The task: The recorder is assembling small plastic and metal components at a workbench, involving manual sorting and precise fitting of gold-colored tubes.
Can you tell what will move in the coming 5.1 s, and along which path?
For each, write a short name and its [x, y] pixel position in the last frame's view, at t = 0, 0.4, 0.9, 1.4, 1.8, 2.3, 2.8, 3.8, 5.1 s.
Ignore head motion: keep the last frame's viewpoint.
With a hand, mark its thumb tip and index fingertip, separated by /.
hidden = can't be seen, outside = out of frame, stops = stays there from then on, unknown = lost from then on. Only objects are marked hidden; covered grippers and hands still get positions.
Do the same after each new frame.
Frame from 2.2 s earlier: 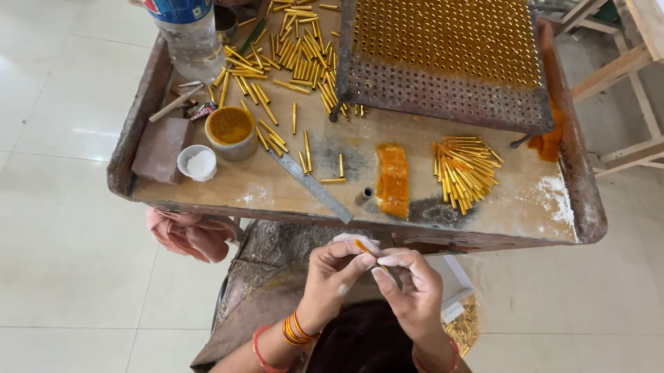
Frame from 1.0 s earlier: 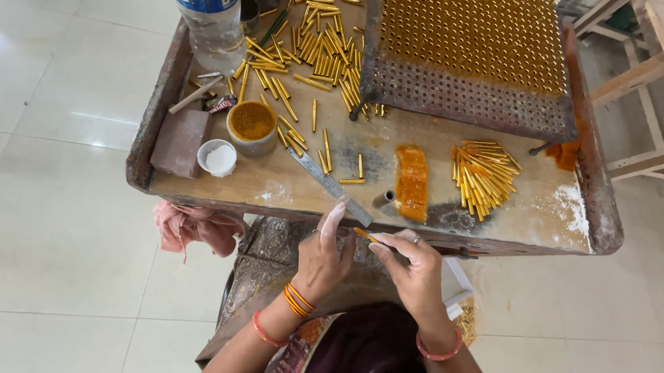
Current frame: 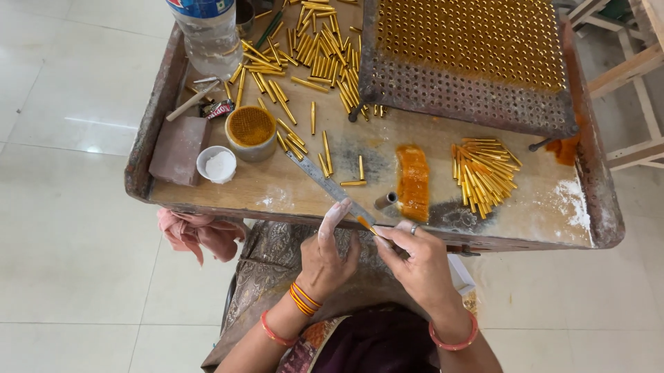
gold metal tube: [353, 183] [353, 183] [364, 177] [415, 258] [419, 255] [415, 279] [387, 215] [393, 250] [419, 230]
left hand: [356, 233]/[337, 206] [343, 234]/[326, 203] [365, 182]/[358, 178] [410, 262]/[417, 232] [416, 259]/[419, 220] [404, 292]/[416, 286] [394, 257]/[392, 224] [382, 254]/[380, 236] [373, 249]/[372, 236]
right hand: [378, 243]/[378, 227] [390, 247]/[393, 229] [469, 196]/[475, 188] [427, 201]/[427, 193] [429, 202]/[431, 192] [430, 200]/[435, 193] [424, 240]/[427, 234] [422, 253]/[421, 249] [423, 227]/[426, 219]

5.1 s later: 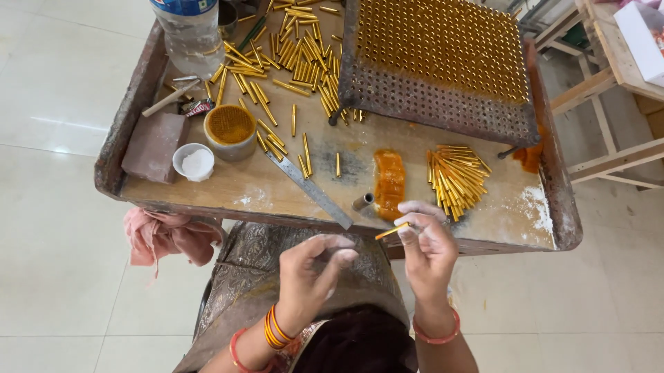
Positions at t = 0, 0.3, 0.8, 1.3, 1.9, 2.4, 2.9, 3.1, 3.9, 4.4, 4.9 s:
gold metal tube: [393, 231] [401, 246] [373, 249] [390, 246] [369, 242] [365, 237] [366, 250] [369, 252] [367, 243] [381, 218] [377, 195]
left hand: [349, 250]/[348, 237] [379, 256]/[376, 250] [372, 257]/[375, 241] [382, 252]/[389, 223] [362, 248]/[357, 217] [369, 250]/[362, 217] [355, 249]/[359, 241] [355, 251]/[360, 243] [356, 248]/[350, 234] [294, 204]/[293, 193] [299, 202]/[299, 190]
right hand: [397, 227]/[400, 220] [407, 242]/[402, 239] [397, 236]/[401, 228] [402, 202]/[404, 194] [392, 253]/[398, 246] [374, 275]/[387, 254] [394, 268]/[401, 262] [389, 266]/[396, 259] [378, 242]/[384, 232] [387, 218]/[395, 210] [376, 201]/[391, 183]

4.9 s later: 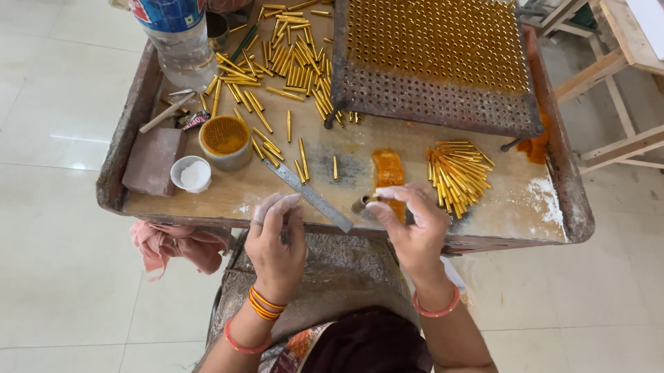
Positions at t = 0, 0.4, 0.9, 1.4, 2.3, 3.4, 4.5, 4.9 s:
gold metal tube: [371, 199] hidden hidden hidden [389, 268] [364, 263] [354, 243] [354, 237]
left hand: [296, 210]/[295, 198] [346, 179]/[346, 167] [339, 198]/[338, 189] [356, 263]/[361, 259] [390, 251]/[404, 252] [366, 267]/[368, 261] [329, 244]/[313, 213] [328, 242]/[315, 212]
right hand: [372, 205]/[385, 186] [369, 211]/[379, 194] [365, 209]/[375, 192] [359, 207]/[375, 192] [400, 266]/[402, 259] [372, 276]/[377, 268] [357, 252]/[358, 238] [357, 249]/[354, 231]

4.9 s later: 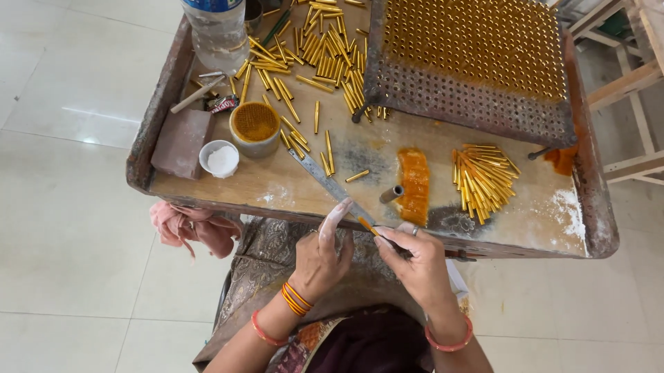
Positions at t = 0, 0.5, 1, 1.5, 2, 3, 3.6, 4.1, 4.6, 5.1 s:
gold metal tube: [357, 175] [357, 175] [357, 175] [384, 214] [409, 251] [385, 252] [385, 249] [388, 249] [386, 249] [408, 230]
left hand: [348, 235]/[340, 204] [348, 235]/[353, 213] [363, 198]/[370, 183] [385, 240]/[404, 225] [405, 259]/[412, 223] [383, 249]/[387, 249] [375, 253]/[374, 237] [377, 252]/[381, 244] [375, 253]/[377, 243] [371, 235]/[366, 219]
right hand: [378, 245]/[377, 227] [376, 244]/[376, 230] [490, 195]/[497, 188] [430, 199]/[433, 186] [428, 200]/[433, 192] [399, 292]/[413, 246] [417, 251]/[415, 247] [409, 252]/[410, 245] [393, 256]/[398, 240] [413, 230]/[419, 224]

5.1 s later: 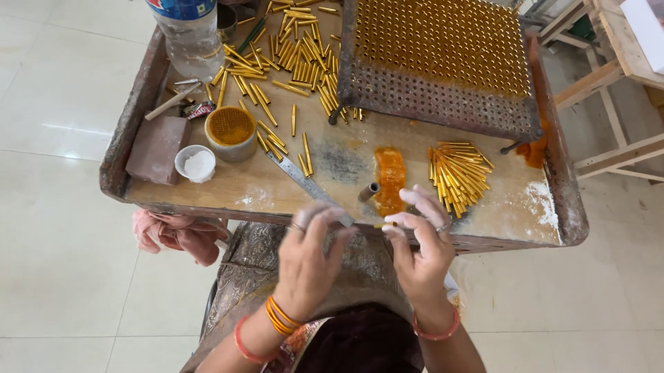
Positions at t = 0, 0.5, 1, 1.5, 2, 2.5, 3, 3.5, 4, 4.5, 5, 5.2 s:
gold metal tube: [385, 225] [371, 213] [373, 214] [388, 221] [402, 258] [410, 254] [370, 248] [379, 260] [375, 265] [364, 263] [376, 259] [375, 264]
gold metal tube: [303, 166] [312, 172] [322, 179] [327, 184] stops
left hand: [349, 231]/[342, 216] [316, 155]/[304, 161] [321, 183]/[319, 140] [346, 214]/[347, 216] [378, 253]/[381, 234] [380, 263]/[376, 258] [370, 259]/[377, 252] [378, 268]/[380, 257] [374, 271]/[380, 254] [364, 265]/[372, 255] [370, 268]/[375, 257] [374, 272]/[378, 259]
right hand: [389, 224]/[394, 218] [369, 215]/[372, 206] [369, 217]/[373, 208] [384, 221]/[388, 213] [415, 257]/[413, 251] [425, 252]/[424, 246] [386, 254]/[389, 249] [386, 253]/[388, 254] [392, 254]/[387, 248] [393, 224]/[393, 222] [381, 259]/[383, 241] [377, 256]/[383, 252]

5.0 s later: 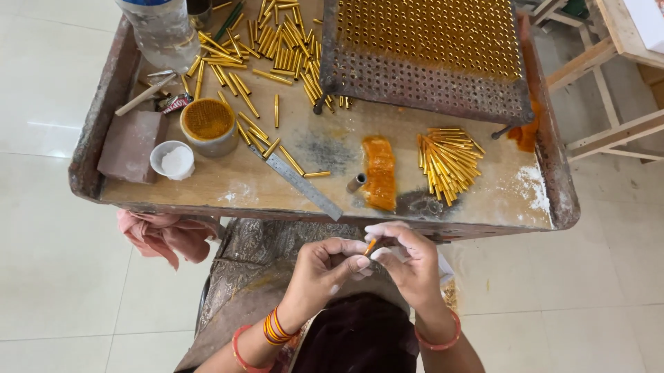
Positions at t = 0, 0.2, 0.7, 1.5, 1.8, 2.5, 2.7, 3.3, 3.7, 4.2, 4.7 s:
gold metal tube: [368, 252] [368, 256] [363, 253] [358, 262] [348, 246] [368, 209] [366, 210] hidden hidden hidden hidden
left hand: [363, 261]/[368, 249] [367, 264]/[370, 251] [363, 257]/[369, 251] [360, 261]/[368, 254] [343, 253]/[343, 243] [319, 231]/[317, 222] [317, 208]/[315, 193] [325, 179]/[328, 162] [322, 193]/[313, 202] [354, 262]/[377, 272] [354, 264]/[380, 275]
right hand: [373, 251]/[375, 233] [370, 248]/[375, 245] [374, 246]/[372, 242] [395, 224]/[399, 226] [388, 211]/[386, 205] [364, 208]/[368, 199] [368, 206]/[375, 198] [364, 189]/[376, 170] [352, 193]/[367, 179] [347, 200]/[360, 185] [353, 200]/[364, 175]

